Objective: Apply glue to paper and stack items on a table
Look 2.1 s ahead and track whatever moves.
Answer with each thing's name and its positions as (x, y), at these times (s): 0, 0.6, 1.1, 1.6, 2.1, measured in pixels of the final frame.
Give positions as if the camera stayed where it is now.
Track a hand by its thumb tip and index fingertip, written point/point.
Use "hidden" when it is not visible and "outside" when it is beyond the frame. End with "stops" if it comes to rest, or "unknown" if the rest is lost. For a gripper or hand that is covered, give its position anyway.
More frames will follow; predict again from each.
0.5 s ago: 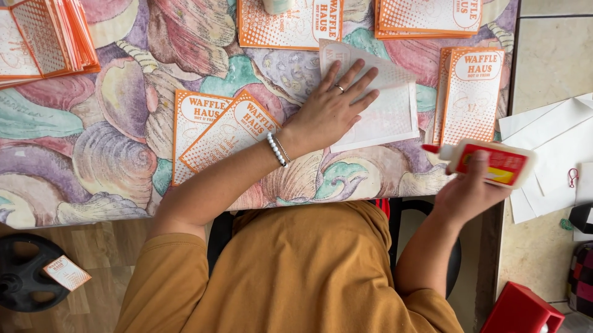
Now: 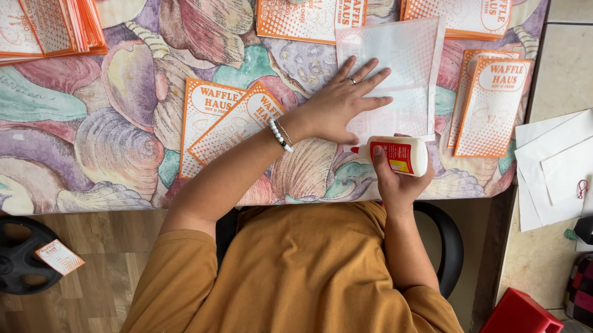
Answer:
white glue bottle with red label and tip: (396, 154) (399, 156) (418, 157) (428, 157) (450, 156)
right hand: (379, 146)/(394, 140) (383, 145)/(400, 141) (405, 146)/(420, 146) (415, 146)/(430, 147) (438, 145)/(468, 148)

